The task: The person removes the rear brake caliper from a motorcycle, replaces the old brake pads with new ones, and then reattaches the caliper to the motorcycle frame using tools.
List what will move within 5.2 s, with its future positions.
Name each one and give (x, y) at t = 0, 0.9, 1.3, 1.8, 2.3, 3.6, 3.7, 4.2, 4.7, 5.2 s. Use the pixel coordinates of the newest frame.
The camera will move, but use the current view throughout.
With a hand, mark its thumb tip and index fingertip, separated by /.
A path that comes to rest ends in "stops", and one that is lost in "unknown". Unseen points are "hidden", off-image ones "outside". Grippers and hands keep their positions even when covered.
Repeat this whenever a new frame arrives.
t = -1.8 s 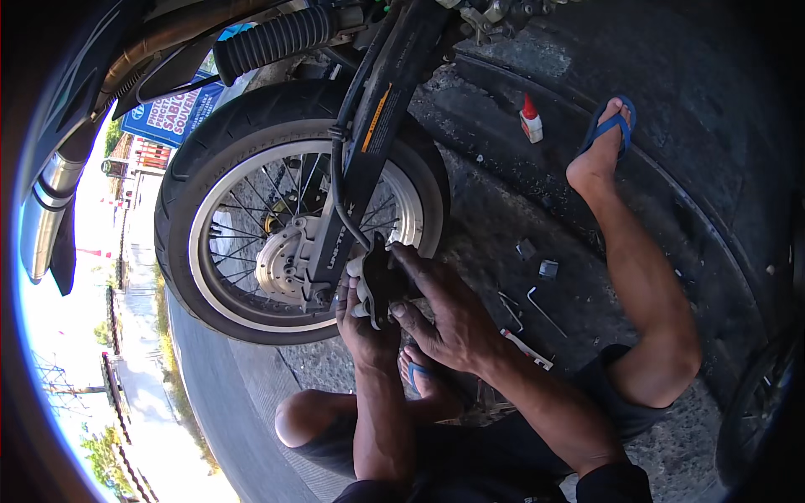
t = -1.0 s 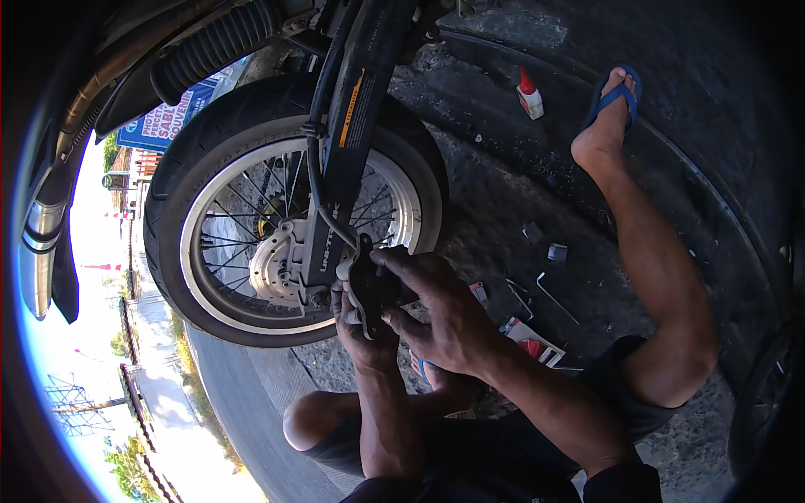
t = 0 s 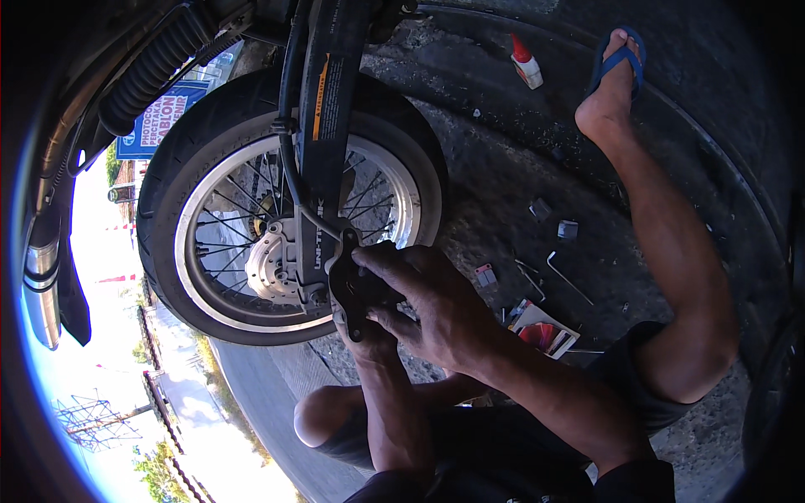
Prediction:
grey metal brake caliper: (356, 284) (366, 284) (355, 281) (351, 279) (348, 274) (356, 273) (368, 268) (405, 236) (441, 218) (421, 237)
dark metal pad pin: (527, 267) (527, 267) (527, 267) (527, 267) (527, 267) (527, 267) (527, 267) (493, 279) (436, 298) (342, 325)
left hand: (341, 288)/(354, 247) (348, 281)/(352, 268) (356, 284)/(359, 255) (348, 288)/(351, 255) (336, 282)/(341, 250) (360, 272)/(348, 242) (346, 285)/(353, 253) (522, 258)/(513, 257) (451, 257)/(452, 258) (386, 296)/(382, 288)
right hand: (382, 317)/(364, 251) (392, 317)/(371, 248) (376, 296)/(372, 234) (362, 289)/(383, 228) (352, 288)/(376, 224) (364, 263)/(377, 227) (378, 251)/(384, 221) (416, 200)/(391, 212) (450, 190)/(416, 207) (428, 213)/(399, 213)

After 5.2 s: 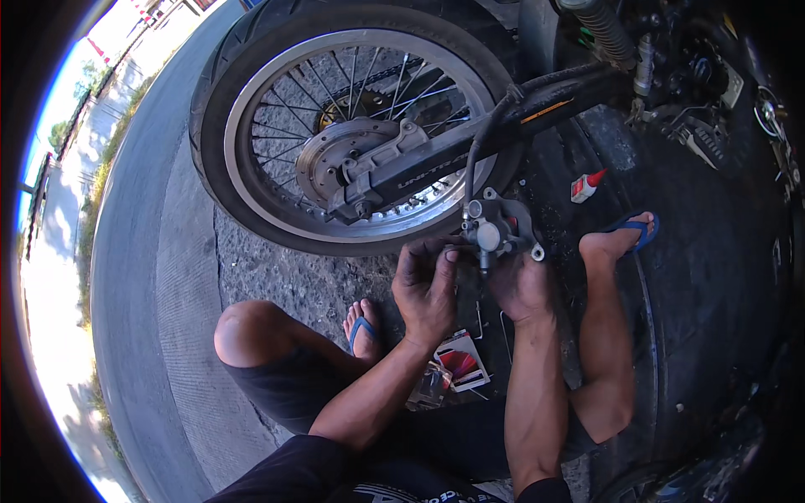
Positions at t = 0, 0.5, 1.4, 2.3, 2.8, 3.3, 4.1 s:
grey metal brake caliper: (497, 231) (483, 229) (429, 231) (427, 237) (420, 240) (439, 240) (464, 236)
left hand: (452, 252)/(445, 244) (438, 246)/(429, 233) (382, 230)/(387, 219) (415, 247)/(421, 215) (420, 247)/(415, 222) (418, 238)/(431, 239) (471, 195)/(475, 212)
right hand: (523, 222)/(490, 205) (493, 262)/(472, 238) (437, 270)/(485, 213) (421, 273)/(480, 217) (424, 274)/(477, 218) (452, 275)/(486, 220) (478, 299)/(484, 289)

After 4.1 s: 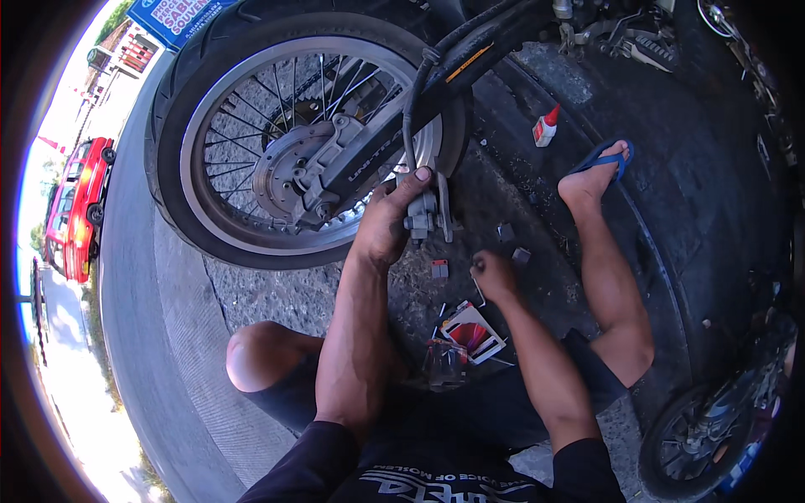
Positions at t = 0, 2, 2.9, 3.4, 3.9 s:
grey metal brake caliper: (426, 209) (429, 201) (443, 200) (436, 196) (461, 197)
left hand: (420, 167)/(432, 183) (417, 156)/(448, 175) (429, 154)/(452, 179) (387, 164)/(459, 170) (423, 162)/(470, 169)
right hand: (472, 268)/(476, 256) (454, 215)/(450, 165) (459, 206)/(475, 187) (464, 200)/(482, 234) (505, 192)/(505, 224)

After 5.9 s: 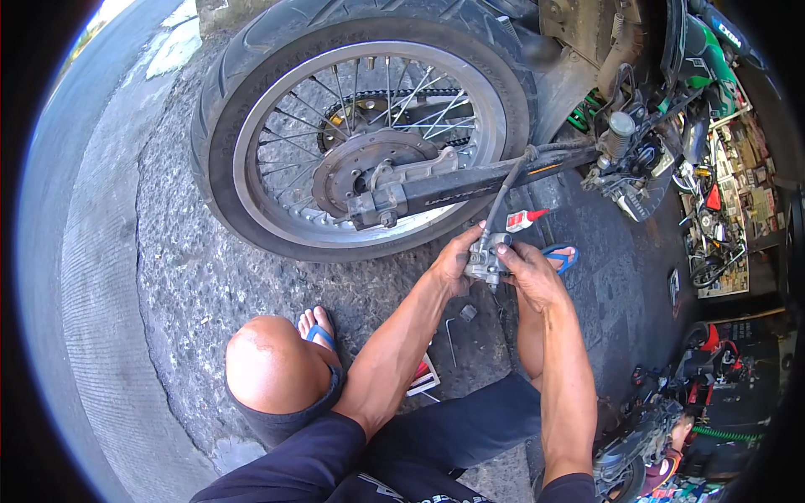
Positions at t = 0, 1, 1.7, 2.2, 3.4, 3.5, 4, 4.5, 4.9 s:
grey metal brake caliper: (487, 257) (486, 258) (483, 257) (481, 257) (469, 253) (469, 254) (472, 254) stops
long silver Allen key: (452, 342) (452, 342) (452, 342) (452, 342) (495, 277) (494, 276) (492, 279) (485, 288) (455, 268)
left hand: (480, 217)/(501, 236) (477, 224)/(499, 242) (475, 223)/(495, 242) (475, 225)/(493, 241) (466, 222)/(480, 238) (466, 222)/(480, 237) (469, 226)/(482, 237) (484, 233)/(465, 218) (484, 233)/(470, 221)
right hand: (498, 243)/(489, 247) (494, 246)/(492, 250) (490, 264)/(489, 246) (482, 265)/(489, 247) (490, 279)/(488, 277) (488, 276)/(486, 275) (489, 278)/(486, 278) (482, 297)/(472, 293) (491, 289)/(479, 274)

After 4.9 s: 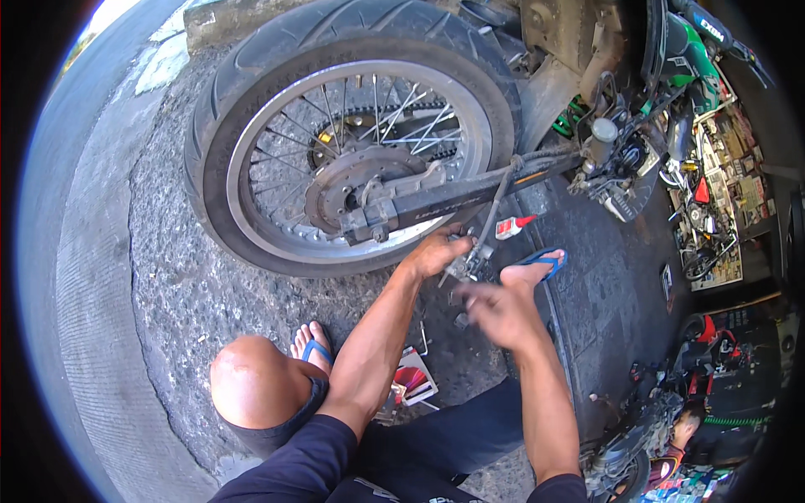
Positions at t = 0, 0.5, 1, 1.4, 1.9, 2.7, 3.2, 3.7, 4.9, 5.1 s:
long silver Allen key: (447, 278) (489, 256) (454, 314) (446, 287) (496, 240) (476, 251) (481, 239) (481, 234) (470, 275) (512, 242)
right hand: (483, 297)/(471, 283) (485, 296)/(483, 272) (477, 315)/(466, 291) (479, 307)/(465, 287) (481, 290)/(480, 260) (483, 260)/(464, 257) (479, 251)/(489, 253) (479, 249)/(483, 250) (479, 272)/(482, 266) (504, 245)/(508, 237)

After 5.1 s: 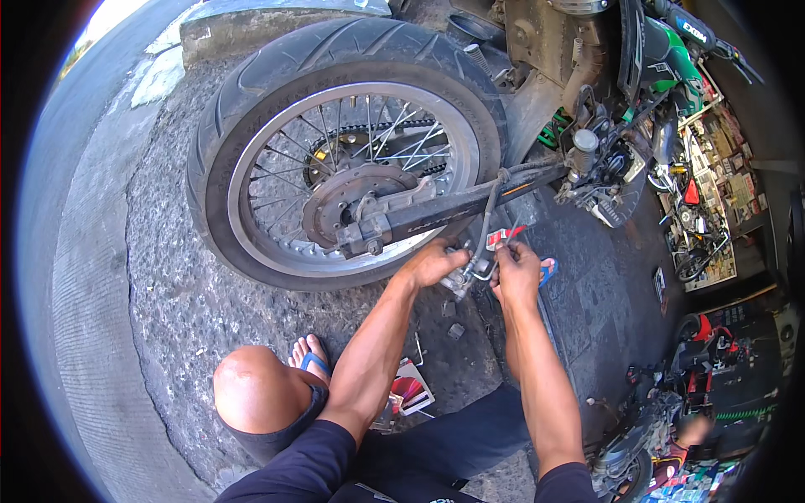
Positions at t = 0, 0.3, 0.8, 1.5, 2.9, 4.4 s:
long silver Allen key: (502, 251) (465, 308) (450, 295) hidden (470, 304) (495, 282)
left hand: (467, 256)/(451, 245) (467, 256)/(448, 240) (464, 256)/(444, 241) (461, 256)/(443, 244) (467, 255)/(466, 234) (449, 250)/(464, 262)
right hand: (494, 255)/(497, 248) (477, 295)/(462, 308) (478, 298)/(461, 286) (481, 303)/(462, 286) (485, 307)/(479, 305) (481, 307)/(477, 306)

